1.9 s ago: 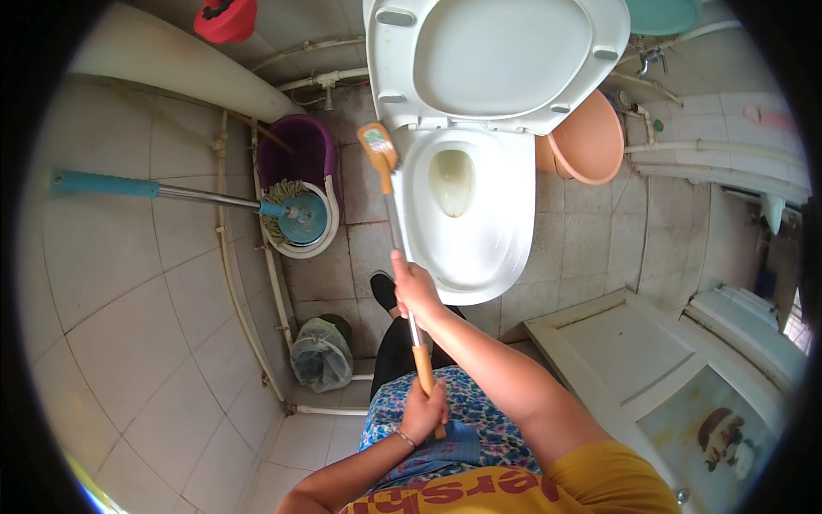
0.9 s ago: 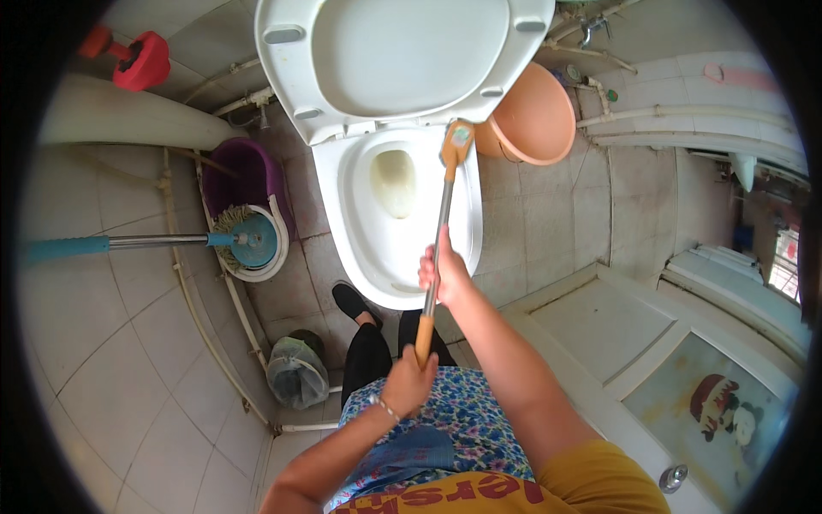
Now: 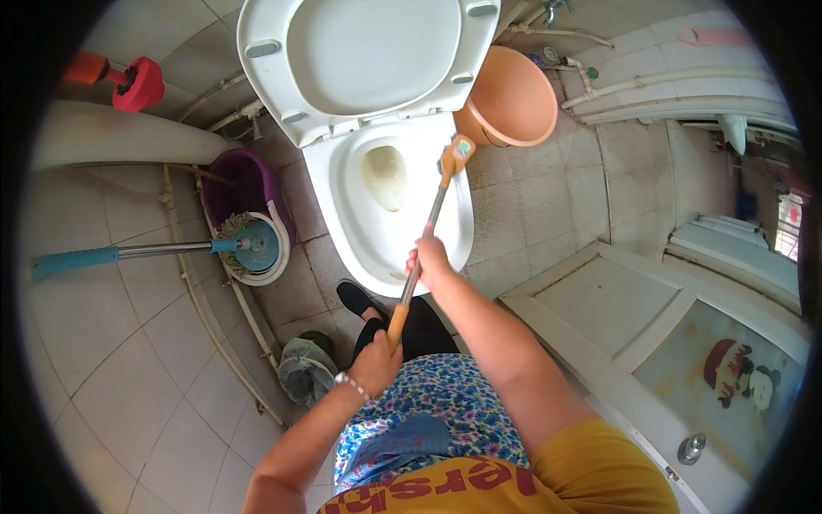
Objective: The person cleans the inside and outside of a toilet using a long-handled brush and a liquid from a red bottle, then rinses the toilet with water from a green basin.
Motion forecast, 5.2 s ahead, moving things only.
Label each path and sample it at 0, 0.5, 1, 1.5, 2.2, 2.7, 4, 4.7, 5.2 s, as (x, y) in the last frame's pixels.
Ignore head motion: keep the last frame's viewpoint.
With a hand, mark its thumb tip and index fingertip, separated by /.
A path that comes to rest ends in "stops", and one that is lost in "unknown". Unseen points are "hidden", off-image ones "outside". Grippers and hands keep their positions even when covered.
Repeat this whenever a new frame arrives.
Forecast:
long-handled orange toilet brush: (429, 231) (380, 332) (381, 251) (417, 242) (423, 311) (374, 332) (394, 217) (382, 201) (391, 202)
left hand: (400, 346)/(386, 344) (351, 446)/(338, 440) (402, 329)/(397, 341) (410, 356)/(402, 363) (395, 409)/(382, 417) (376, 417)/(367, 429) (425, 314)/(406, 294) (400, 270)/(385, 255) (413, 267)/(396, 248)
right hand: (427, 228)/(418, 244) (369, 333)/(362, 351) (376, 254)/(378, 259) (399, 262)/(410, 267) (404, 326)/(414, 327) (362, 340)/(369, 341) (403, 202)/(385, 214) (376, 220)/(381, 231) (384, 217)/(388, 229)

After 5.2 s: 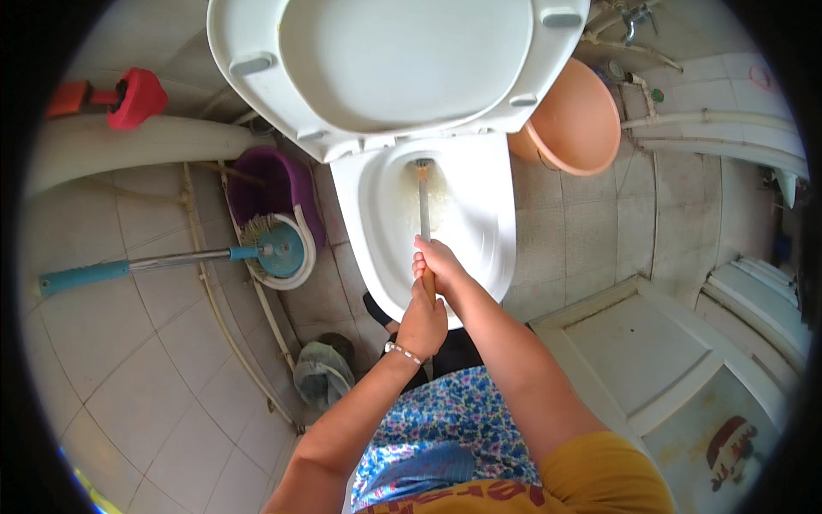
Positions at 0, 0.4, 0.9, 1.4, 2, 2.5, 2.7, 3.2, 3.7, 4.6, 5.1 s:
long-handled orange toilet brush: (425, 229) (431, 303) (430, 253) (435, 262) (429, 267) (419, 259) (427, 292) (435, 280) (446, 297) (443, 269) (463, 303)
left hand: (440, 309)/(424, 285) (440, 376)/(454, 395) (430, 327)/(453, 346) (434, 339)/(454, 358) (423, 345)/(440, 366) (413, 335)/(431, 359) (420, 366)/(436, 390) (422, 364)/(437, 390) (419, 376)/(430, 407) (431, 363)/(446, 387) (438, 391)/(446, 412)
right hand: (417, 242)/(419, 255) (426, 322)/(423, 326) (429, 283)/(441, 274) (435, 294)/(449, 286) (427, 299)/(441, 289) (418, 291)/(429, 284) (423, 320)/(436, 312) (430, 297)/(438, 308) (437, 316)/(446, 318) (428, 286)/(437, 293) (445, 322)/(450, 331)

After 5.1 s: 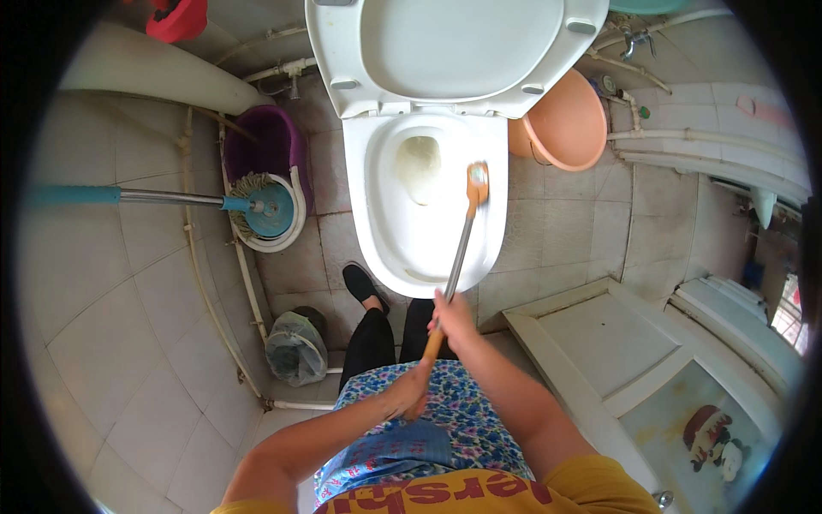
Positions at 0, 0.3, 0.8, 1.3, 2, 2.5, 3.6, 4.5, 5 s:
long-handled orange toilet brush: (456, 270) (432, 233) (512, 168) (523, 207) (461, 243) (418, 252) (456, 276) (451, 340) (448, 199)
left hand: (428, 356)/(433, 381) (416, 334)/(411, 352) (430, 371)/(430, 370) (401, 383)/(402, 380) (386, 390)/(387, 385) (390, 390)/(391, 385) (403, 379)/(401, 375) (363, 381)/(365, 377) (352, 369)/(355, 363)
right hand: (436, 289)/(440, 298) (427, 246)/(420, 263) (535, 192)/(507, 169) (542, 227)/(529, 204) (463, 248)/(464, 235) (427, 260)/(427, 246) (477, 289)/(468, 279) (478, 365)/(469, 344) (468, 220)/(450, 198)

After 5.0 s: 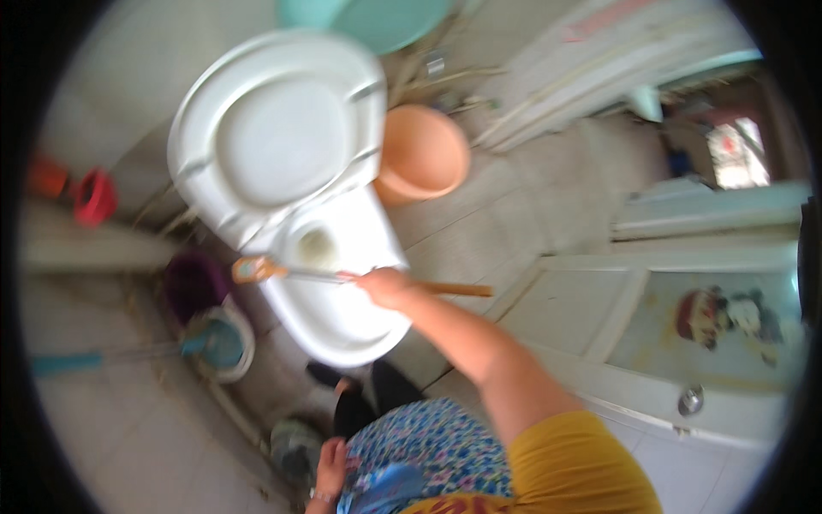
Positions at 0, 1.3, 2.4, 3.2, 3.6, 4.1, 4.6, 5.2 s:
long-handled orange toilet brush: (347, 278) (472, 282) (462, 320) (433, 173) (326, 177) (356, 170) (373, 162) (317, 191)
white toilet lid with seat: (280, 139) (280, 139) (297, 151) (338, 281) stops
left hand: (341, 446)/(343, 441) (347, 447)/(348, 443) (250, 138)/(244, 102) (381, 385)/(386, 364) (385, 383)/(389, 363) (385, 385)/(389, 365) (386, 388)/(385, 367) (386, 403)/(373, 383)
right hand: (370, 286)/(348, 276) (487, 287)/(476, 272) (474, 341)/(472, 329) (457, 176)/(441, 165) (342, 177)/(327, 175) (373, 168)/(356, 166) (387, 162)/(369, 159) (343, 184)/(325, 178)

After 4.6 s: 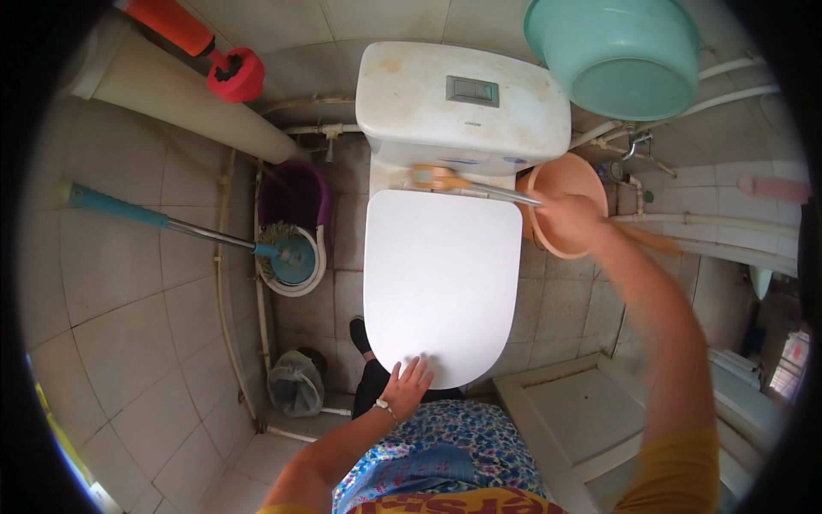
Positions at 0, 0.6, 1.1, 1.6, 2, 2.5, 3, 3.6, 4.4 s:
long-handled orange toilet brush: (533, 202) (467, 193) (449, 195) (329, 266) (313, 242) (431, 236) (480, 186) (560, 195) (495, 199)
left hand: (417, 390)/(428, 373) (407, 401)/(409, 379) (411, 373)/(394, 365) (387, 384)/(380, 378) (336, 392)/(335, 382) (343, 383)/(343, 371) (387, 386)/(380, 372) (398, 394)/(388, 381) (390, 386)/(383, 369)
right hand: (545, 211)/(530, 196) (495, 203)/(481, 186) (467, 207)/(458, 191) (338, 298)/(342, 286) (315, 254)/(319, 236) (483, 299)/(495, 283) (542, 213)/(557, 210) (597, 207)/(613, 206) (535, 218)/(555, 219)

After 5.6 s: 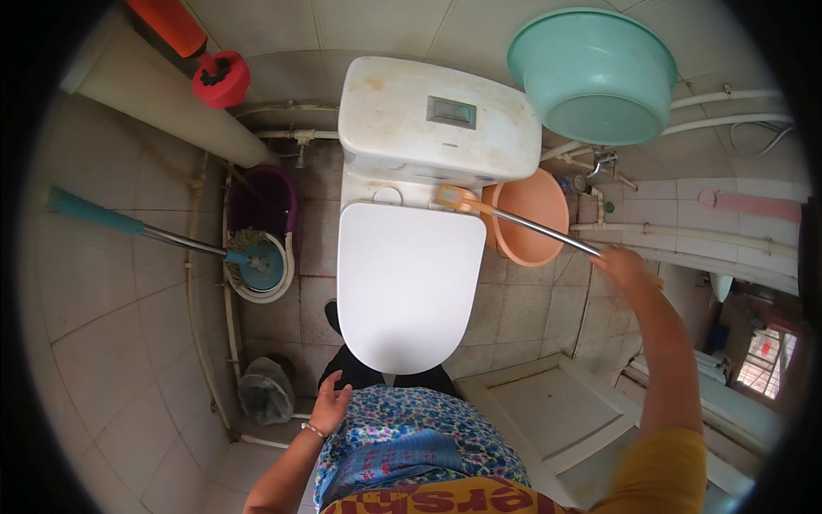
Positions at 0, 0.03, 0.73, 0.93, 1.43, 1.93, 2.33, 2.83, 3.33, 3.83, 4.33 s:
long-handled orange toilet brush: (559, 236) (574, 243) (560, 261) (557, 278) (535, 284) (521, 241) (554, 267) (587, 350) (567, 359) (554, 320) (583, 264)
orange plastic bucket: (528, 218) (528, 218) (528, 218) (528, 218) (528, 218) (528, 218) (559, 252) (575, 291) (568, 280) (547, 238) (565, 232)
left hand: (351, 389)/(340, 373) (354, 389)/(342, 373) (408, 376)/(394, 361) (414, 375)/(399, 359) (412, 379)/(397, 365) (410, 373)/(396, 357) (464, 199)/(460, 170) (528, 253)/(531, 227) (486, 294)/(488, 272) (464, 312)/(460, 290) (438, 324)/(432, 300)
right hand: (599, 264)/(613, 260) (608, 271)/(621, 267) (582, 298)/(593, 298) (577, 316)/(586, 317) (535, 313)/(533, 327) (523, 257)/(519, 264) (548, 277)/(544, 281) (565, 376)/(559, 377) (558, 385)/(558, 383) (549, 340)/(541, 343) (574, 272)/(568, 274)

